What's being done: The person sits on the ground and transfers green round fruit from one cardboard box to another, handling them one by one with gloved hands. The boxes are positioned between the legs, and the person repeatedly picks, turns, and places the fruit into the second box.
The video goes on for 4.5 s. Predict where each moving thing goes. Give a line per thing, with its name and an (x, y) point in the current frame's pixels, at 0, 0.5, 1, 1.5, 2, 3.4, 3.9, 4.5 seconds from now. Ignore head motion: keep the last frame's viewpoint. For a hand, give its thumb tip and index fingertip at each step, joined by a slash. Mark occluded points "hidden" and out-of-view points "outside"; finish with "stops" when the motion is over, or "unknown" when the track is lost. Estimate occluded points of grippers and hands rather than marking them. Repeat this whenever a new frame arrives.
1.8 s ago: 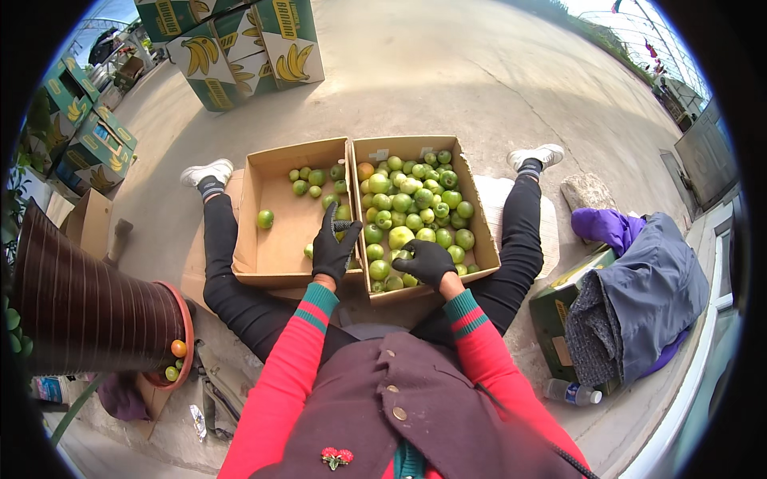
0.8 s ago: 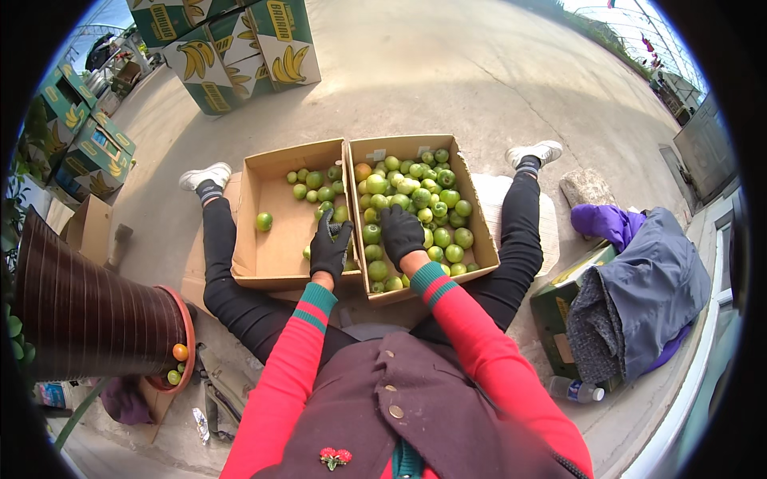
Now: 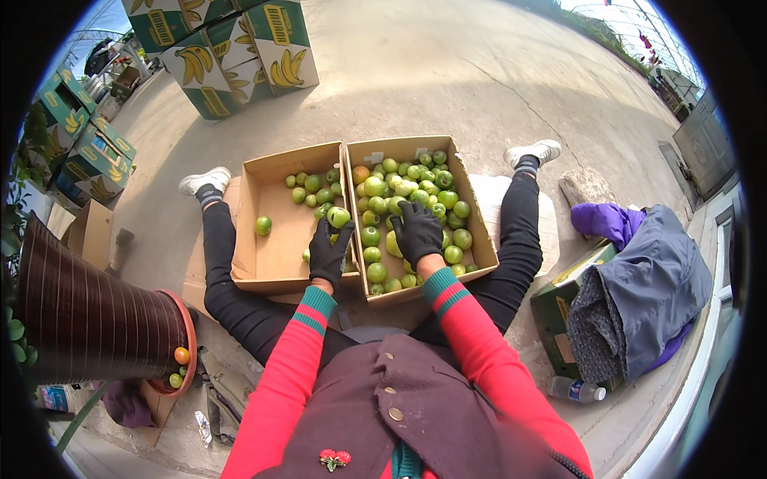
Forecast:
small green tomato: (338, 217) (310, 218) (283, 220) stops
small green tomato: hidden hidden (370, 237) (336, 231) (300, 225) stops
green tomato: hidden hidden hidden hidden hidden (375, 239) (313, 227) (275, 248)
left hand: (351, 224)/(341, 217) (335, 224)/(332, 214) (374, 248)/(367, 222) (309, 220)/(301, 216) (381, 251)/(378, 223) (382, 251)/(376, 214) (322, 225)/(298, 218) (382, 251)/(369, 208)
right hand: (396, 217)/(398, 211) (403, 227)/(413, 223) (377, 233)/(376, 226) (436, 218)/(440, 209) (374, 242)/(376, 235) (375, 243)/(376, 208) (419, 227)/(419, 211) (378, 240)/(377, 216)

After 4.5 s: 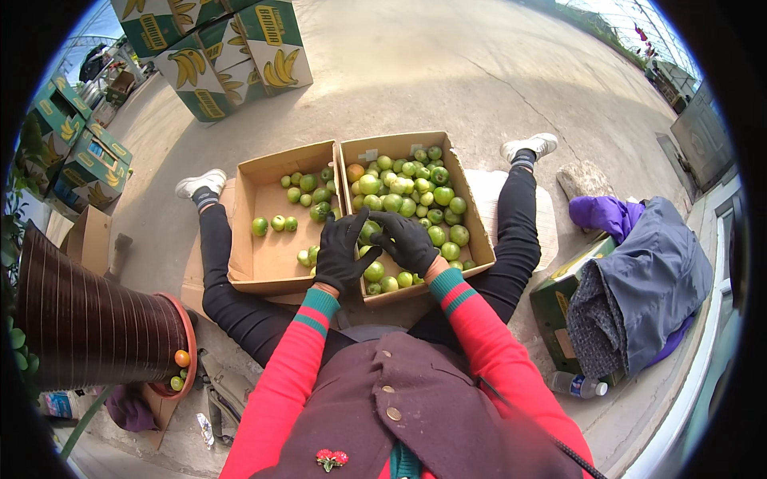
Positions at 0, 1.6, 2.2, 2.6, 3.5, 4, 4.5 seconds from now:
green tomato: (370, 231) (301, 228) stops
pale green tomato: hidden hidden (361, 239) (337, 237) (282, 235) stops
green tomato: hidden hidden hidden hidden (358, 229) (314, 228) (305, 235)
left hand: (378, 250)/(364, 206) (319, 224)/(289, 214) (373, 246)/(361, 213) (307, 225)/(284, 223) (366, 242)/(354, 208) (333, 226)/(299, 210) (353, 228)/(338, 209)
right hand: (373, 238)/(372, 214) (438, 205)/(447, 192) (366, 227)/(362, 232) (394, 215)/(391, 192) (363, 232)/(366, 215) (369, 217)/(369, 204) (367, 210)/(364, 192)

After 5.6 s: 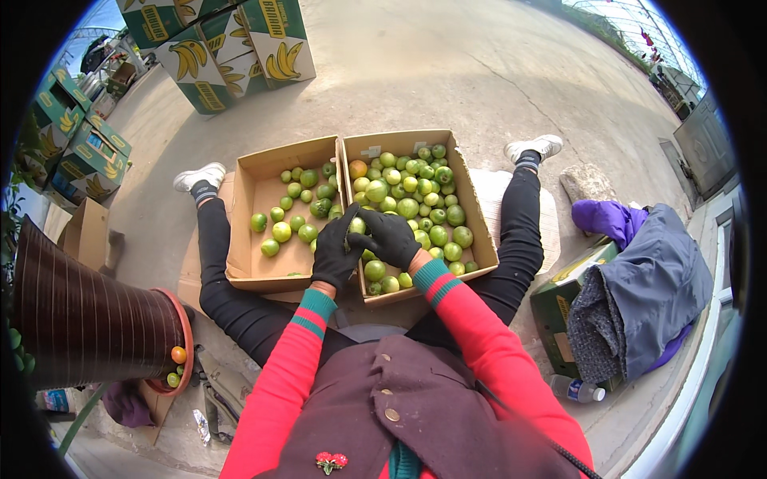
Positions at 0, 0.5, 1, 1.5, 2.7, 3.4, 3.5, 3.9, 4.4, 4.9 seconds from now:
green tomato: (356, 226) (314, 243) (269, 261) stops
small pale green tomato: hidden hidden (348, 224) hidden (280, 265) stops
large green tomato: hidden hidden hidden hidden (330, 228) (301, 222) (300, 225) (297, 237) stops
left hand: (368, 241)/(354, 206) (308, 219)/(277, 222) (361, 235)/(348, 205) (322, 224)/(301, 211) (344, 229)/(326, 214) (314, 221)/(288, 216) (303, 226)/(278, 224) (337, 231)/(334, 209) (298, 236)/(280, 230) (341, 230)/(338, 225)
right hand: (351, 239)/(353, 212) (414, 197)/(420, 199) (356, 244)/(343, 230) (412, 217)/(422, 208) (383, 205)/(380, 194) (372, 209)/(377, 200) (377, 206)/(383, 204) (378, 207)/(383, 204) (385, 205)/(393, 200) (397, 214)/(402, 197)

